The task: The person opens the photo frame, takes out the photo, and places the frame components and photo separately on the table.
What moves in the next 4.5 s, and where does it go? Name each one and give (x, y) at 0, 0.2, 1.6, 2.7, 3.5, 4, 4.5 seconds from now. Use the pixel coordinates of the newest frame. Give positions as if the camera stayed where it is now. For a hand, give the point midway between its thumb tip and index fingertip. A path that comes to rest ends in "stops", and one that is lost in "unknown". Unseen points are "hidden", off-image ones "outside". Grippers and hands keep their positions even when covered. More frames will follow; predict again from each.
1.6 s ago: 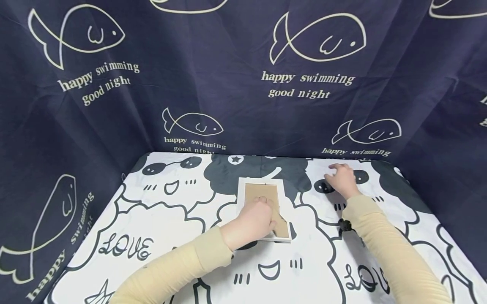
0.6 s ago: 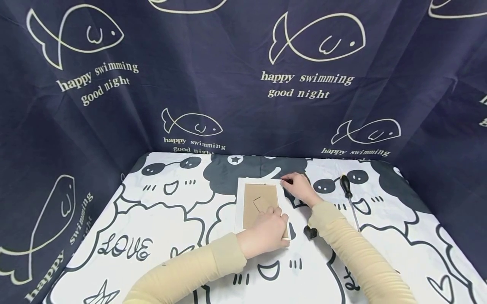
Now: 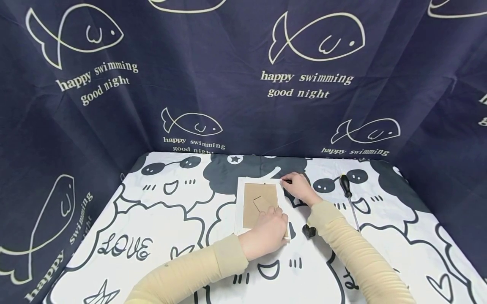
white photo frame: (262, 209) (262, 208) (262, 207) (259, 201) (257, 200) (254, 199) (248, 197)
brown cardboard backing board: (261, 207) (261, 206) (261, 204) (259, 200) (256, 209) (249, 212) hidden
left hand: (290, 233) (289, 232) (284, 228) (283, 200) (277, 188) (272, 184) (263, 180)
right hand: (286, 180) (286, 180) (289, 177) (284, 168) (283, 166) (276, 175) (265, 184)

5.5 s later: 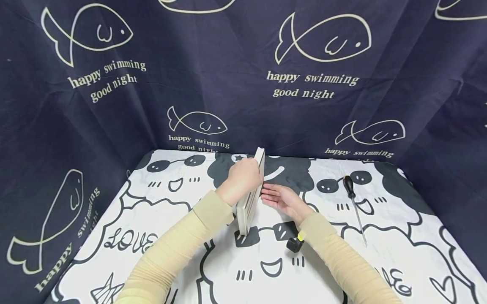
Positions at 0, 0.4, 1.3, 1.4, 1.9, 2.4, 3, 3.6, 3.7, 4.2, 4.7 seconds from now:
white photo frame: (250, 192) (255, 186) (265, 181) (265, 181) (268, 187) (268, 193) (268, 197) (265, 199) stops
deer photo: hidden (257, 186) (266, 181) (267, 181) (268, 187) (268, 193) (268, 197) (265, 199) stops
left hand: (261, 174) (261, 169) (261, 162) (260, 163) (257, 171) (257, 180) (256, 186) (254, 192) (253, 193) (250, 195) (248, 196)
right hand: (272, 187) (273, 189) (287, 187) (288, 188) (293, 189) (293, 193) (291, 199) stops

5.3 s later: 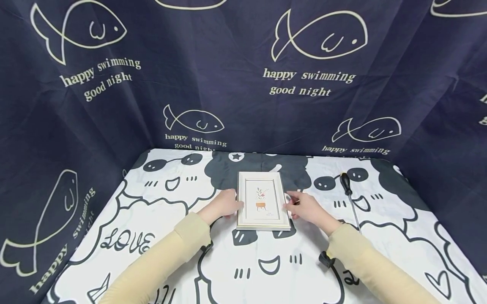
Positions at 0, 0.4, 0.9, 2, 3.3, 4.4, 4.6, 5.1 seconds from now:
white photo frame: (261, 199) (261, 200) (261, 199) (261, 199) (251, 198) (223, 193) (218, 192) (210, 190)
left hand: (243, 201) (247, 205) (249, 204) (248, 205) (235, 206) (206, 203) (201, 201) (192, 197)
right hand: (291, 199) (291, 209) (289, 211) (289, 212) (277, 210) (247, 204) (242, 204) (232, 206)

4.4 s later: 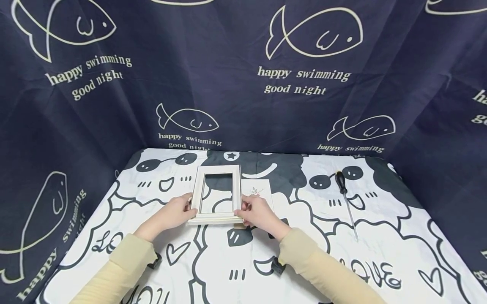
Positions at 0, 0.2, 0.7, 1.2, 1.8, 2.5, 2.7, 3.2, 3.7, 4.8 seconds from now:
white photo frame: (218, 193) (213, 193) (205, 191) stops
left hand: (200, 203) (195, 202) (186, 198) (185, 196) (183, 194) (219, 191) (231, 193) (247, 197) stops
right hand: (242, 205) (237, 204) (227, 206) (225, 204) (233, 199) (261, 195) (269, 194) (278, 194) stops

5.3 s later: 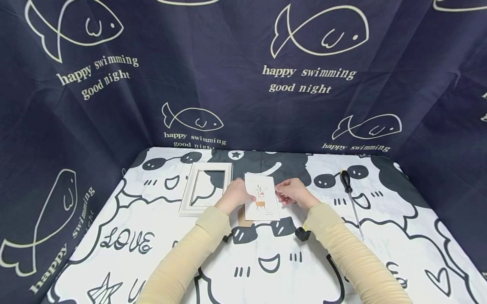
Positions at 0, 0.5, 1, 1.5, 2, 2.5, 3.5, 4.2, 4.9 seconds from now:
deer photo: (261, 197) (262, 196) (262, 196) (265, 196) (274, 196) (281, 195) (290, 180) (267, 179) (261, 181)
left hand: (253, 192) (255, 194) (256, 195) (254, 190) (253, 191) (253, 194) (252, 188) (258, 179) (252, 180)
right hand: (281, 190) (282, 185) (282, 189) (287, 190) (297, 190) (304, 189) (312, 171) (288, 169) (279, 178)

